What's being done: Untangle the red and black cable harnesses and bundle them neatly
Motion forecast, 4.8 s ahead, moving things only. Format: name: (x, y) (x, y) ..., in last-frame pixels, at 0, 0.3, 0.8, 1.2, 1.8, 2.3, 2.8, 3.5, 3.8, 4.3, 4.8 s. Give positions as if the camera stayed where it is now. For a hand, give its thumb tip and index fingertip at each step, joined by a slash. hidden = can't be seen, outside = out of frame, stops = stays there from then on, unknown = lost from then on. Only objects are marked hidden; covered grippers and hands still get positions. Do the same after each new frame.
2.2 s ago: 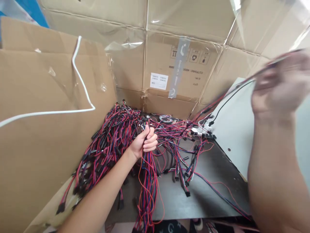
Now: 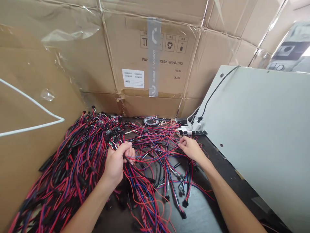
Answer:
bundle of red and black cable harnesses: (136, 181) (137, 183) (136, 180) (136, 180) (135, 182) (136, 181) (133, 178) (141, 185) (140, 183) (141, 187) (140, 188)
thin red and black cable harness: hidden hidden hidden hidden hidden hidden hidden hidden (194, 147) (200, 166) (199, 167)
left hand: (133, 143)/(127, 157) (135, 144)/(128, 158) (135, 144)/(128, 157) (135, 144)/(129, 157) (136, 145)/(130, 157) (137, 145)/(130, 156) (124, 140)/(118, 155) (140, 145)/(134, 159) stops
right hand: (180, 145)/(179, 145) (178, 146)/(176, 143) (179, 145)/(175, 141) (180, 143)/(176, 143) (176, 145)/(173, 145) (177, 142)/(176, 144) (177, 139)/(175, 141) (176, 140)/(175, 136) (197, 147)/(194, 149) (203, 169)/(203, 171) (199, 166)/(198, 169)

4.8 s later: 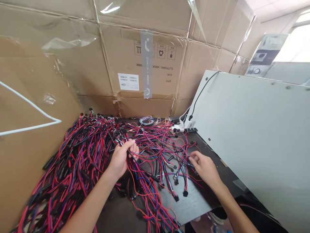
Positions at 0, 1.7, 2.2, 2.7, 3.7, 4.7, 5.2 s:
bundle of red and black cable harnesses: (139, 176) (136, 181) (130, 182) (127, 179) (123, 164) hidden hidden
thin red and black cable harness: (190, 159) (232, 68) (226, 65) (229, 55) hidden hidden hidden
left hand: (137, 141)/(131, 152) (129, 141)/(122, 152) (128, 142)/(122, 151) (124, 140)/(116, 149) (110, 133)/(104, 148) unknown
right hand: (189, 158)/(189, 161) (234, 62)/(231, 67) (246, 50)/(241, 51) (251, 31)/(242, 35) (153, 153)/(151, 149) (166, 123)/(163, 120) (154, 167)/(153, 172)

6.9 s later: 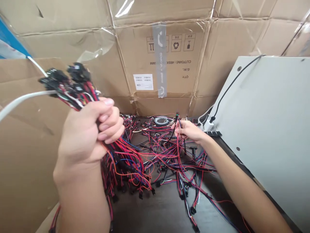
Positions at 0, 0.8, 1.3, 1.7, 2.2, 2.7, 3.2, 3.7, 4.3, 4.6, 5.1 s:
bundle of red and black cable harnesses: (114, 148) (129, 163) (136, 172) (132, 172) (137, 178) (139, 181) (136, 185) (139, 185) (139, 184) stops
red, purple and black cable harness: hidden hidden hidden hidden hidden (177, 128) (172, 129) (183, 131) (182, 130) (185, 125) (186, 129)
right hand: (175, 131)/(173, 127) (187, 130)/(180, 123) (175, 170)/(178, 172) (198, 157)/(198, 157) (178, 130)/(178, 131) (174, 125)/(178, 128) (171, 121)/(174, 123) (179, 131)/(183, 134) (181, 126)/(181, 132) (188, 120)/(185, 123) (185, 132)/(183, 127)

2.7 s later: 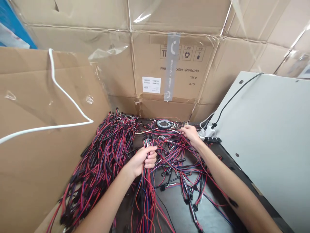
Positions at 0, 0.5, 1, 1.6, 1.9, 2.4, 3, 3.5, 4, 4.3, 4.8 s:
bundle of red and black cable harnesses: (146, 183) (146, 187) (148, 188) (148, 187) (148, 186) (148, 185) (150, 185) (161, 190) (159, 190) stops
red, purple and black cable harness: (181, 132) (183, 132) (190, 135) (191, 133) (195, 129) (195, 133) (191, 146) (181, 151) (188, 150) (188, 149) (190, 142)
left hand: (158, 148)/(150, 154) (160, 149)/(159, 151) (161, 152)/(158, 153) unknown
right hand: (179, 129)/(182, 132) (184, 124)/(184, 126) (186, 135)/(190, 138) (190, 130)/(188, 135) (200, 124)/(194, 127) (194, 136)/(191, 131) (183, 145)/(186, 144) (174, 152)/(176, 149) (186, 154)/(184, 148) (186, 153)/(184, 147) (186, 144)/(187, 139)

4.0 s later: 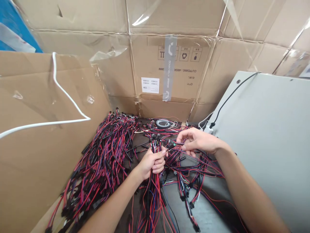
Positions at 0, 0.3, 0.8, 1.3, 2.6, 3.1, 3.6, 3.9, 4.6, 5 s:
bundle of red and black cable harnesses: (155, 186) (155, 186) (153, 185) (156, 183) (160, 181) (150, 176) (152, 178) (160, 184) (147, 164) (144, 167)
red, purple and black cable harness: (183, 148) (183, 147) (186, 140) (188, 151) (160, 170) hidden hidden hidden hidden hidden
red and black cable harness: hidden hidden hidden hidden hidden (168, 148) (212, 132) (160, 172) hidden hidden
left hand: (168, 151)/(166, 155) (171, 153)/(165, 155) (167, 151)/(164, 154) (161, 145)/(161, 152) (156, 142)/(155, 154) (146, 135)/(143, 146) (154, 141)/(149, 151) (157, 142)/(153, 154) (128, 133)/(126, 143) (129, 131)/(130, 140)
right hand: (181, 152)/(180, 146) (181, 150)/(179, 144) (182, 142)/(183, 138) (186, 146)/(182, 145) (158, 154)/(152, 158) (169, 147)/(168, 148) (194, 122)/(197, 127) (154, 151)/(154, 153) (200, 156)/(200, 161) (185, 173)/(187, 179)

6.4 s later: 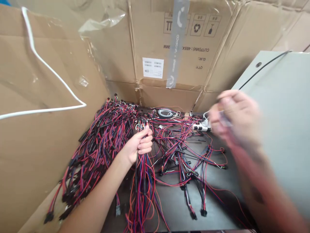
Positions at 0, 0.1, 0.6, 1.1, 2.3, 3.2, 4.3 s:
bundle of red and black cable harnesses: (144, 172) (148, 174) (153, 174) (153, 175) (149, 172) (151, 169) (145, 175)
red, blue and black cable harness: (173, 158) (175, 158) (153, 168) hidden hidden hidden hidden
black-sleeved cable harness with green tip: hidden hidden (175, 133) (233, 98) hidden hidden hidden
red and black cable harness: hidden hidden hidden hidden hidden (157, 152) (242, 95)
left hand: (149, 127)/(149, 135) (156, 130)/(154, 140) (161, 139)/(153, 146) (160, 135)/(150, 145) (157, 135)/(152, 141) (149, 131)/(147, 135) (154, 135)/(145, 142)

